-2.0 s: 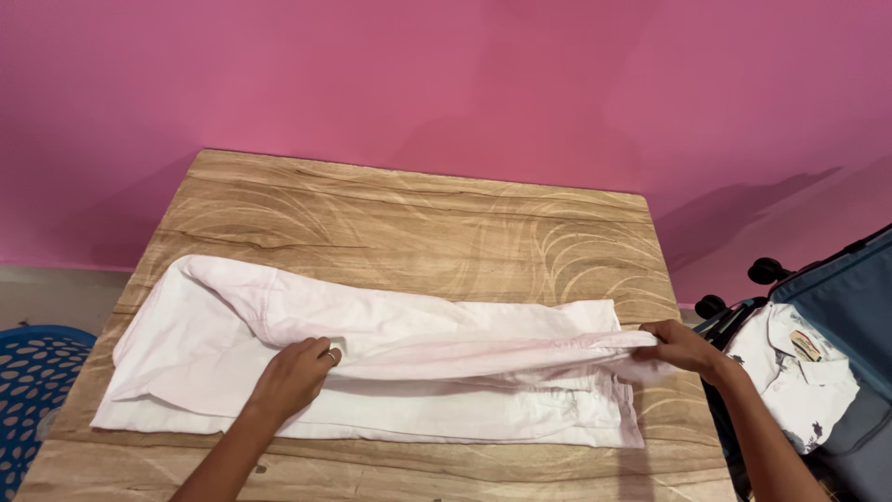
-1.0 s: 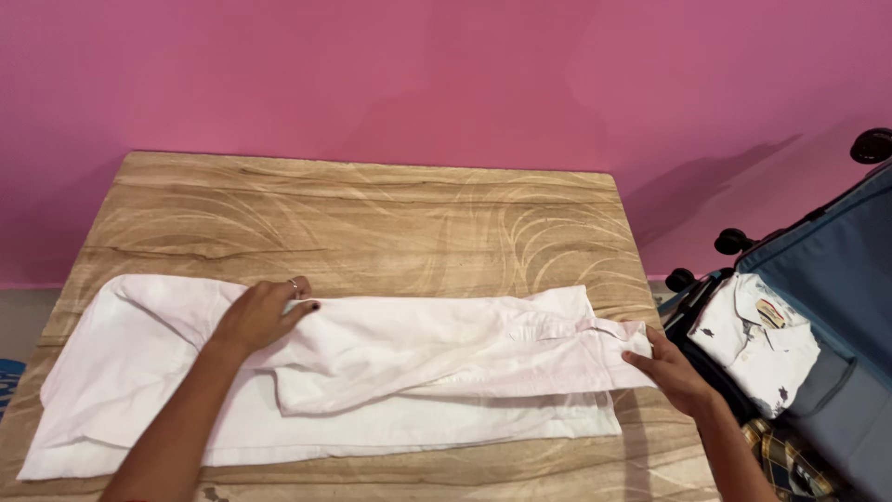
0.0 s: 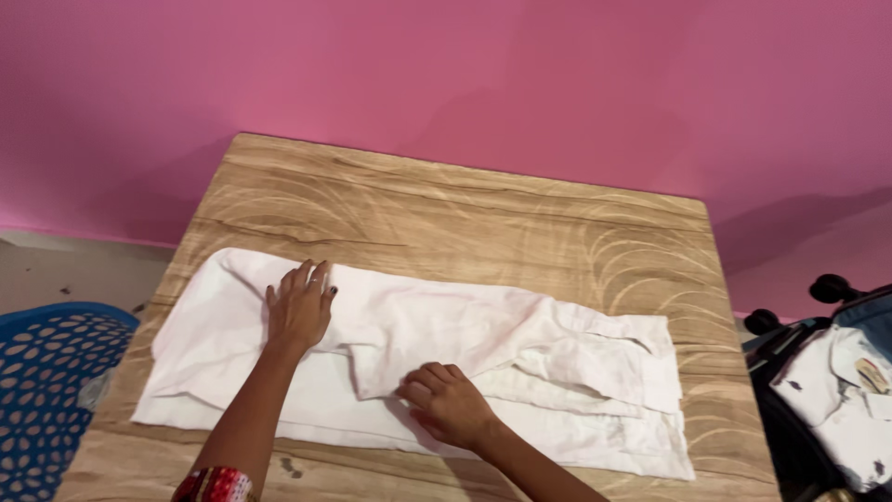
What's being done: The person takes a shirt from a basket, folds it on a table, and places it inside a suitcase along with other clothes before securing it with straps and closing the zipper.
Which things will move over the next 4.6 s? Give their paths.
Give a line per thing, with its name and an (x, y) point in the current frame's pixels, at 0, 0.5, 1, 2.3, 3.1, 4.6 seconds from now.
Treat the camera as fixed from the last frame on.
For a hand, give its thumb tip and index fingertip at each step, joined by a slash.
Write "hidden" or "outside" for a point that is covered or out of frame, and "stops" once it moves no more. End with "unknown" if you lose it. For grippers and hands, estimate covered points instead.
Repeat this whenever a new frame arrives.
plain white shirt: (411, 363) (420, 361) (415, 375) (399, 362) (411, 371) (445, 370)
left hand: (331, 290)/(322, 263) (332, 289)/(333, 281) (299, 260)/(300, 257) (413, 402)/(429, 352) (417, 388)/(401, 368) (273, 280)/(274, 286)
right hand: (416, 414)/(401, 392) (402, 401)/(390, 372) (381, 438)/(371, 416) (627, 390)/(619, 374) (573, 381)/(574, 358) (374, 381)/(381, 343)

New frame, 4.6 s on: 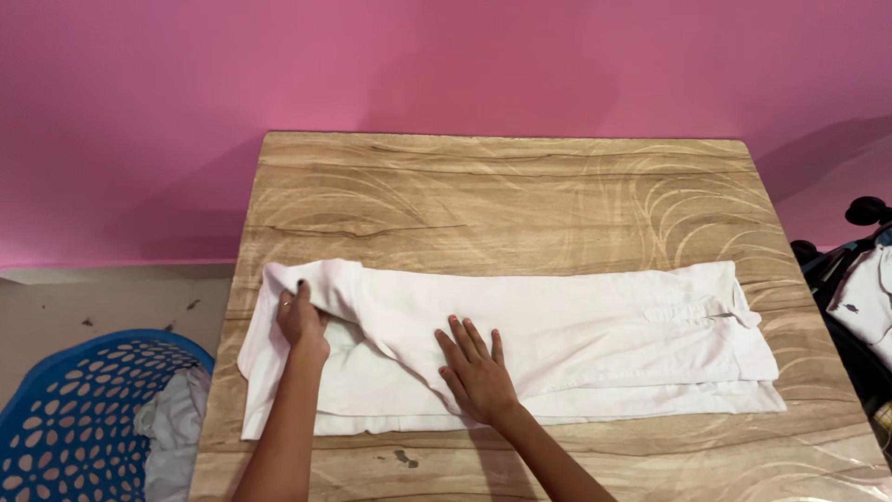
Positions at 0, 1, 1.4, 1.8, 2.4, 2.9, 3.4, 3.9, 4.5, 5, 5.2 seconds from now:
plain white shirt: (502, 346) (482, 342) (476, 347) (470, 351) (481, 350) (476, 354) (415, 354) (411, 359) (364, 342) (365, 351) (402, 356)
left hand: (310, 285)/(310, 291) (463, 333)/(450, 296) (459, 336)/(449, 298) (570, 350)/(553, 311) (574, 347)/(555, 310) (576, 350)/(558, 310) (478, 299)/(484, 304) (506, 329)/(486, 299) (385, 294)/(414, 301) (406, 351)/(408, 330) (424, 350)/(424, 335)
right hand: (442, 367)/(441, 330) (460, 368)/(468, 326) (637, 349)/(659, 315) (617, 345)/(625, 308) (665, 327)/(704, 300) (687, 314)/(684, 313) (535, 339)/(536, 299) (571, 335)/(585, 323) (410, 336)/(446, 285) (471, 346)/(503, 334) (503, 327)/(514, 318)

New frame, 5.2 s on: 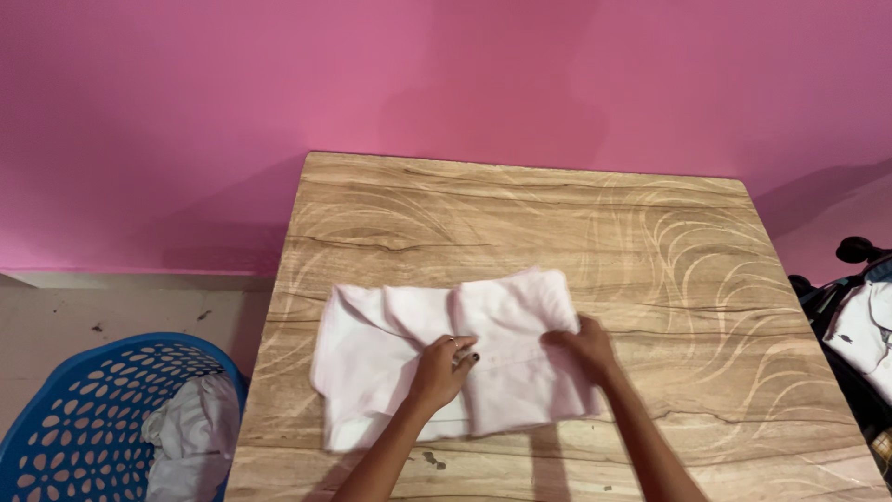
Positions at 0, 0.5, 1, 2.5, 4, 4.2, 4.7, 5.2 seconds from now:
plain white shirt: (453, 360) (496, 366) (493, 376) (557, 389) (429, 325) (429, 325) hidden hidden
left hand: (472, 356)/(471, 341) (420, 308)/(421, 308) (437, 338)/(420, 309) (481, 351)/(457, 341) (552, 271)/(520, 248) (712, 297)/(693, 269) (883, 349)/(873, 326) (865, 335)/(852, 313)
right hand: (546, 337)/(555, 328) (456, 390)/(464, 340) (518, 366)/(524, 347) (605, 364)/(601, 368) (721, 361)/(717, 339) (859, 384)/(859, 364) outside outside

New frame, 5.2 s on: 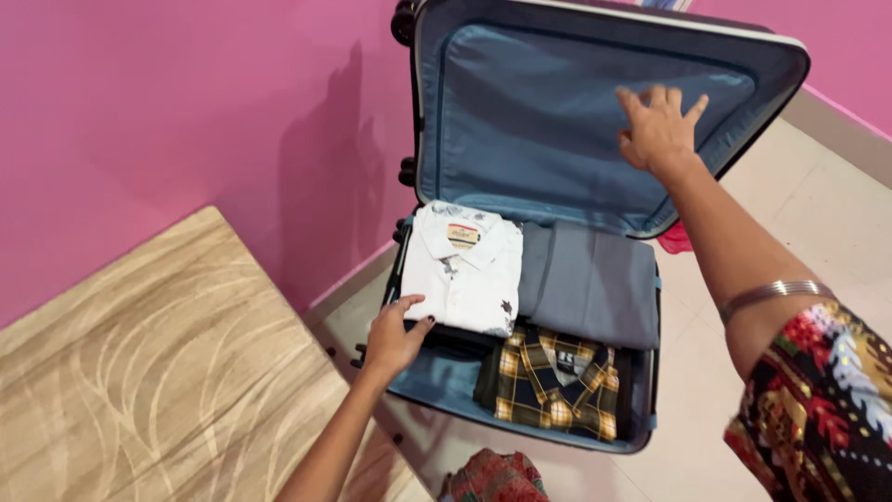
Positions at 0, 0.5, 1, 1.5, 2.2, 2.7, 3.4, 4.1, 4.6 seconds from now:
dark hard-shell suitcase: (551, 237) (547, 217) (569, 265) (562, 284) (563, 310) (565, 319) (630, 242) (401, 279) (292, 370)
left hand: (429, 319)/(419, 296) (425, 310)/(417, 292) (350, 274)/(356, 271) (430, 297)/(404, 280) (428, 256)/(419, 265) (425, 258)/(421, 286) (437, 178)/(437, 198) (127, 308)/(161, 314) outside/(37, 449)
right hand: (614, 134)/(623, 79) (610, 104)/(634, 39) (643, 299)/(640, 270) (607, 389)/(609, 351) (728, 283)/(702, 292) (723, 319)/(693, 334) (735, 288)/(703, 309) (541, 252)/(528, 279) (434, 251)/(431, 279)

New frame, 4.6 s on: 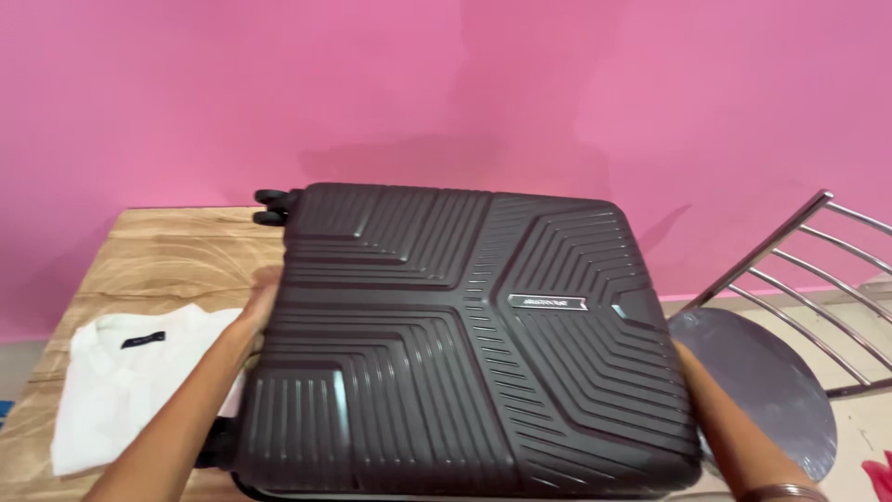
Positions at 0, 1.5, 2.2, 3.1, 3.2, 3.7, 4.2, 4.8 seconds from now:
plain white shirt: (139, 388) (139, 388) (139, 388) (233, 391) (228, 401) (320, 302) (622, 406) (670, 433)
dark hard-shell suitcase: (467, 339) (568, 256) (520, 268) stops
left hand: (290, 273)/(306, 284) outside (343, 223)/(324, 209) (190, 405)/(151, 398) (183, 409)/(156, 399) (236, 299)/(247, 276) (549, 367)/(528, 343) (595, 378)/(586, 322)
right hand: (624, 317)/(601, 339) (877, 85)/(792, 118) (545, 213)/(532, 201) (285, 390)/(299, 384) (278, 393)/(292, 388) (411, 333)/(423, 297) (671, 394)/(659, 375) (646, 365)/(657, 325)

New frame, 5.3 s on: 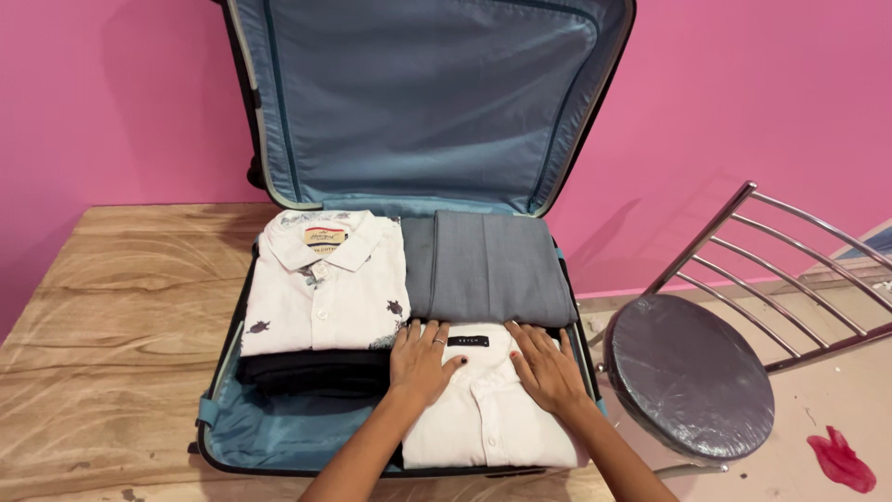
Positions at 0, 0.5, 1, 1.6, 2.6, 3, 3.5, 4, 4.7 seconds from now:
plain white shirt: (491, 399) (471, 393) (464, 398) (464, 385) stops
dark hard-shell suitcase: (411, 244) (411, 244) (411, 244) (394, 257) (404, 230) stops
blue buckle strap: (208, 410) (208, 410) (208, 410) (208, 410) (284, 252) (330, 271) (340, 279) (335, 294) (356, 297)
blue buckle strap: (601, 407) (601, 407) (601, 407) (601, 407) (507, 299) (531, 288) (557, 271) (545, 273) (532, 303)
left hand: (466, 361)/(442, 325) (467, 447)/(462, 361) (459, 459)/(454, 366) (339, 359)/(334, 343) (310, 320)/(316, 317) (364, 312)/(366, 279) (380, 282)/(384, 271) (377, 291)/(391, 281) (398, 295)/(402, 297)
right hand: (514, 354)/(512, 324) (507, 453)/(505, 368) (514, 448)/(488, 383) (581, 361)/(565, 376) (483, 362)/(477, 307) (523, 295)/(541, 285) (554, 278)/(560, 267) (550, 268)/(545, 267) (512, 317)/(502, 282)

